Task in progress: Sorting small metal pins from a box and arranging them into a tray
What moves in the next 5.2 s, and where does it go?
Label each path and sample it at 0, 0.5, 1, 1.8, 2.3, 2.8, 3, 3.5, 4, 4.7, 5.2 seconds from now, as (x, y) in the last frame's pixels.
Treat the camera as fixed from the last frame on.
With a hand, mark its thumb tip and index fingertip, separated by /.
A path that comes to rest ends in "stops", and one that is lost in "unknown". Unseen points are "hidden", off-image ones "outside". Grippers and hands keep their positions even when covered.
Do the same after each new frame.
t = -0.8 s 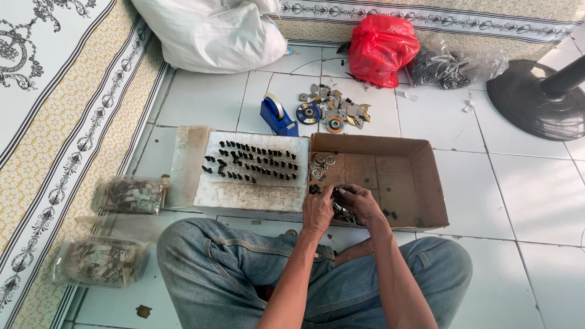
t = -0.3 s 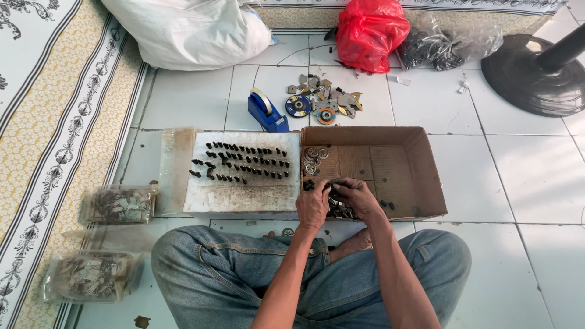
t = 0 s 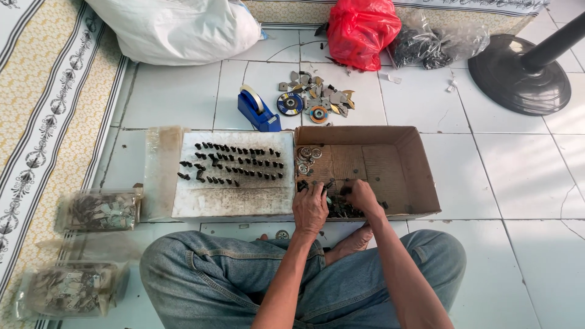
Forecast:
small black metal pin: hidden hidden hidden (310, 179) (312, 185) (296, 191) (282, 196) (255, 181) (256, 181) (246, 182) (246, 182)
left hand: (325, 189)/(322, 183) (324, 189)/(322, 184) (319, 189)/(319, 181) (308, 182)/(309, 178) (312, 190)/(312, 188) (295, 195)/(298, 186) (275, 204)/(272, 187) (258, 201)/(248, 186) (264, 205)/(251, 188) (317, 193)/(320, 183) (322, 189)/(327, 177)
right hand: (346, 197)/(342, 189) (344, 197)/(338, 193) (341, 177)/(336, 174) (320, 180)/(321, 176) (323, 190)/(320, 185) (307, 194)/(303, 188) (291, 194)/(287, 185) (256, 184)/(249, 176) (259, 185)/(254, 177) (333, 196)/(331, 188) (335, 180)/(337, 177)

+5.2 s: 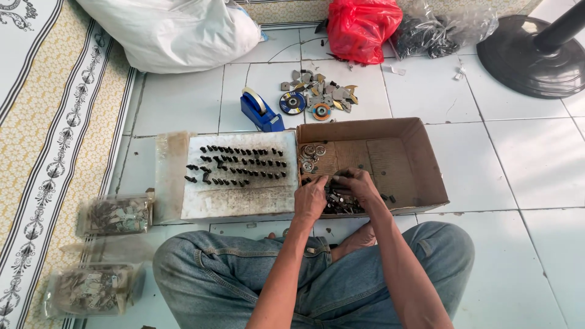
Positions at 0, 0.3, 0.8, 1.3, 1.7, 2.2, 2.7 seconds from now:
right hand: (335, 179)/(337, 175) (332, 177)/(334, 177) (331, 179)/(333, 179) (336, 179)/(334, 177) (343, 193)/(339, 188) (348, 188)/(340, 183) (339, 193)/(339, 186)

